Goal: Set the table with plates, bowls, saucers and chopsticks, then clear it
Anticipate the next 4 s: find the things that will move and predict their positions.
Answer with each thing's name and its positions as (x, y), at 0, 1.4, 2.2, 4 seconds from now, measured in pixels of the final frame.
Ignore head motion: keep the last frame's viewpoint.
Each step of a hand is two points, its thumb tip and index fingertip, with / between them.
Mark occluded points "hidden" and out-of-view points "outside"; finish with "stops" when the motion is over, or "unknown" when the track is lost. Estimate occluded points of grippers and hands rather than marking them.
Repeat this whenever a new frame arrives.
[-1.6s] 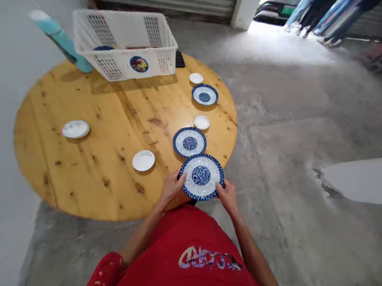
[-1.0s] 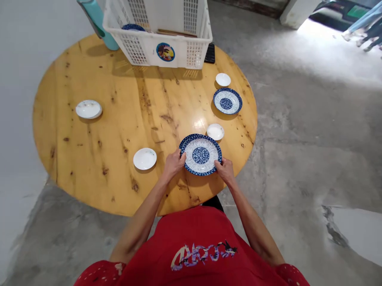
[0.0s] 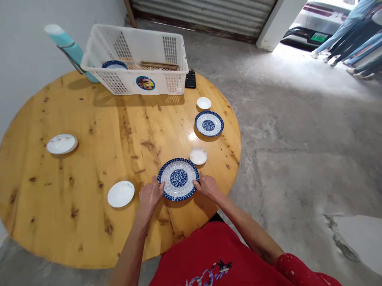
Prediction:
blue patterned plate: (178, 179) (258, 203) (258, 152) (208, 123)
left hand: (162, 183)/(155, 183) (244, 197)/(239, 202) (245, 152)/(244, 159) (200, 127)/(197, 136)

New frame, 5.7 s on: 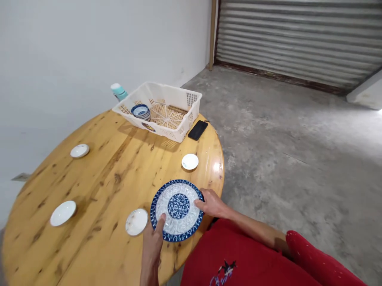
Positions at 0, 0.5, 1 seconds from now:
blue patterned plate: (178, 209) (197, 193) (227, 152)
left hand: (163, 212)/(162, 206) (185, 196)/(183, 197) (219, 155)/(214, 161)
right hand: (196, 200)/(198, 201) (213, 185)/(216, 186) (237, 141)/(240, 144)

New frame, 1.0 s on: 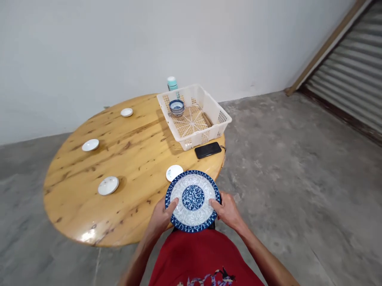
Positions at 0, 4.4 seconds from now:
blue patterned plate: (193, 200) (191, 129)
left hand: (179, 198)/(180, 196) (164, 198)/(167, 203)
right hand: (211, 199)/(214, 204) (205, 124)/(201, 123)

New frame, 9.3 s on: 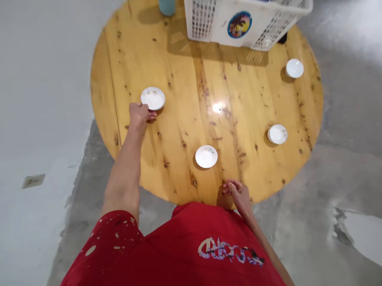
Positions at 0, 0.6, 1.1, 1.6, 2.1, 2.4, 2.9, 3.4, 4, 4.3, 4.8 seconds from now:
small white saucer: (153, 98) (207, 156) (205, 156) (229, 173) (287, 185) (292, 163) (280, 134) (275, 134) (287, 126) (293, 116) (300, 113)
small white saucer: (294, 68) (294, 68) (294, 68) (294, 68) (294, 68) (294, 68) (294, 68) (294, 68) (294, 68) (292, 67) (314, 88)
left hand: (155, 102)/(157, 109) (198, 154)/(196, 159) (200, 155)/(197, 158) (227, 175)/(225, 176) (285, 188)/(281, 187) (293, 169)/(286, 167) (278, 140)/(274, 141) (274, 137)/(266, 138) (288, 130)/(281, 131) (297, 121)/(287, 123) (302, 115)/(292, 119)
right hand: (229, 182)/(227, 183) (234, 185)/(230, 185) (243, 192)/(237, 190) (261, 196)/(254, 193) (322, 223)/(311, 218) (326, 207)/(314, 203) (322, 158)/(311, 159) (317, 138)/(309, 141) (301, 68)/(295, 70) (291, 71)/(288, 72) (313, 88)/(306, 91)

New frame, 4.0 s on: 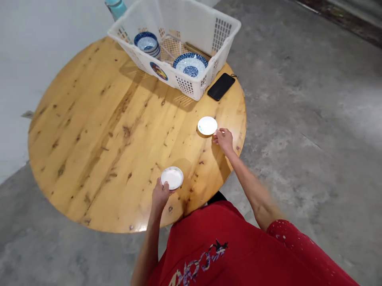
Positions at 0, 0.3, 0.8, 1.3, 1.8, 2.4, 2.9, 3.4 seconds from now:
small white saucer: (172, 178) (183, 171) (183, 171) hidden hidden hidden hidden hidden
small white saucer: (207, 126) (207, 126) (195, 154) (181, 172) (193, 173) (292, 163) (288, 137) (244, 62)
left hand: (166, 182)/(166, 180) (179, 178)/(178, 175) (175, 174)/(179, 174) (177, 173)/(178, 173) (188, 173)/(188, 173) (283, 162)/(275, 160) (280, 135)/(274, 139) (235, 68)/(234, 76)
right hand: (216, 131)/(217, 131) (213, 130)/(212, 129) (204, 155)/(201, 154) (190, 170)/(191, 164) (202, 171)/(201, 172) (298, 166)/(289, 160) (294, 138)/(284, 137) (248, 65)/(240, 71)

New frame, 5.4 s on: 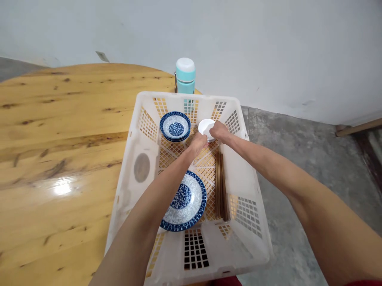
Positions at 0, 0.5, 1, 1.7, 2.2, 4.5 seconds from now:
blue patterned plate: (180, 199) (180, 199) (180, 199) (180, 199) (180, 199) (187, 195)
small white saucer: (207, 129) (207, 129) (208, 130) (205, 140) stops
left hand: (208, 138)/(205, 134) (208, 140)/(209, 134) (205, 148)/(206, 149) outside outside unknown

